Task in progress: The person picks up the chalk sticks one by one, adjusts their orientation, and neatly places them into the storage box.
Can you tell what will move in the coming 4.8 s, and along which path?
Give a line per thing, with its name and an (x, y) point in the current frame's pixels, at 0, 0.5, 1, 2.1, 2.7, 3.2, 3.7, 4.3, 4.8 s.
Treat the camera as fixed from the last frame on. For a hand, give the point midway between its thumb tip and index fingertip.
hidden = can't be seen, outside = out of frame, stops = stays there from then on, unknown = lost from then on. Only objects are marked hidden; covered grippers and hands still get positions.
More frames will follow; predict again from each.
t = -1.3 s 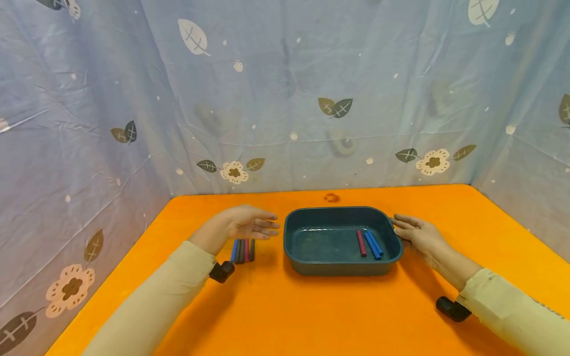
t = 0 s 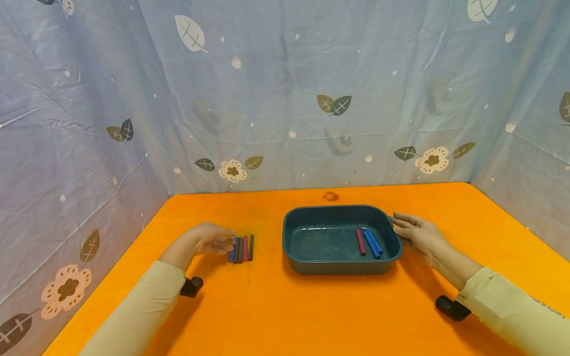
blue chalk stick: (232, 251) (232, 251) (234, 250) (238, 240) (255, 233) (272, 230) (289, 225) (314, 218) (331, 218)
left hand: (234, 235) (232, 247) (236, 250) (239, 240) (258, 232) (275, 229) (292, 224) (317, 217) (334, 219)

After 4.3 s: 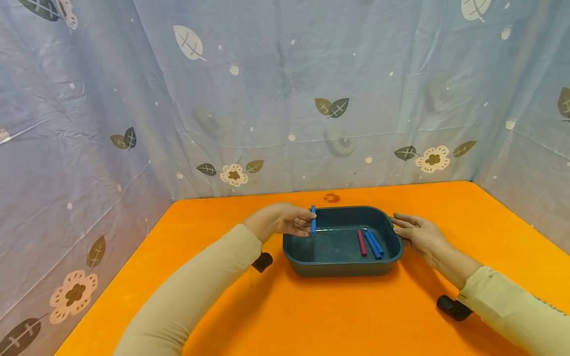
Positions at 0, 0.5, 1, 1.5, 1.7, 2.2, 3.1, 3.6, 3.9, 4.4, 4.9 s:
blue chalk stick: (313, 220) (330, 220) (338, 217) (345, 223) (348, 231) (357, 244) stops
left hand: (316, 219) (334, 220) (342, 218) (348, 223) (352, 231) (358, 240) (350, 225) (309, 212) (296, 213) (272, 220) (252, 226)

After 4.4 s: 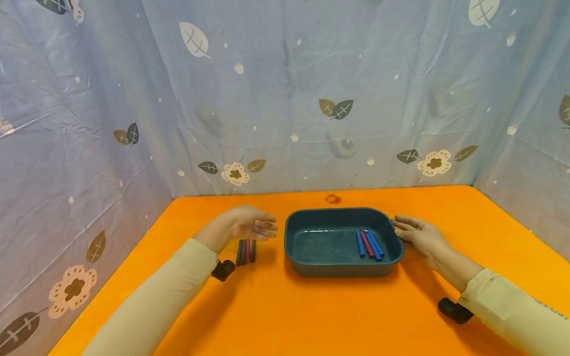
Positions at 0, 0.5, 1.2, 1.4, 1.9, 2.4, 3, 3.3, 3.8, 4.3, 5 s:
dark gray chalk stick: (239, 252) (239, 252) (239, 252) (239, 252) (239, 252) (239, 253) (238, 253) (236, 250) (245, 241) (261, 236) (280, 230)
left hand: (275, 220) (254, 226) (238, 240) (235, 241) (236, 250) (241, 250) (239, 251) (239, 249) (246, 238) (262, 234) (282, 229)

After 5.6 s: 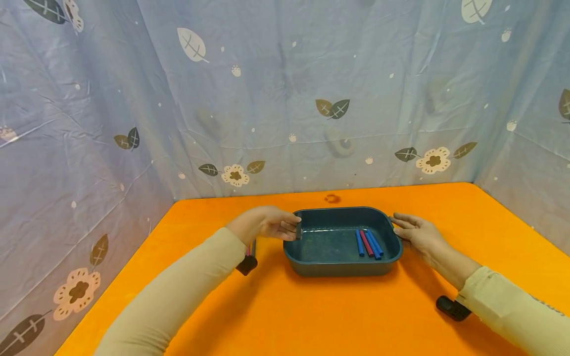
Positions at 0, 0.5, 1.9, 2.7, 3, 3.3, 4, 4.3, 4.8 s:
dark gray chalk stick: (298, 226) (315, 224) (346, 229) (355, 243) stops
left hand: (302, 223) (320, 221) (350, 229) (356, 240) (355, 240) (354, 234) (320, 212) (301, 214) (281, 218)

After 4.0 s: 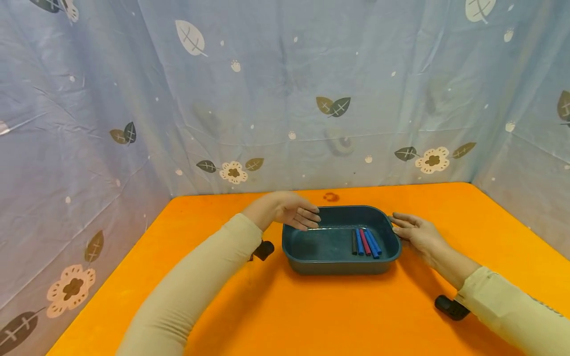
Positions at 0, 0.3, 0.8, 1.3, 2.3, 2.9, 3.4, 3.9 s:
left hand: (320, 211) (301, 213) (280, 216) (264, 221) (243, 235) (238, 246) stops

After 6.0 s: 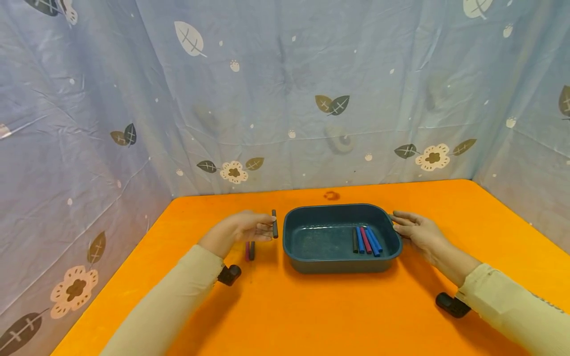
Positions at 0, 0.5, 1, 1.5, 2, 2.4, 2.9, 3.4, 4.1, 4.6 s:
dark gray chalk stick: (274, 223) (290, 217) (307, 215) (319, 215) (325, 216) (331, 210) (342, 221) (346, 238) (351, 239) (351, 239)
left hand: (277, 223) (293, 216) (311, 213) (322, 215) (330, 215) (335, 209) (346, 221) (350, 234) (350, 233) (334, 203)

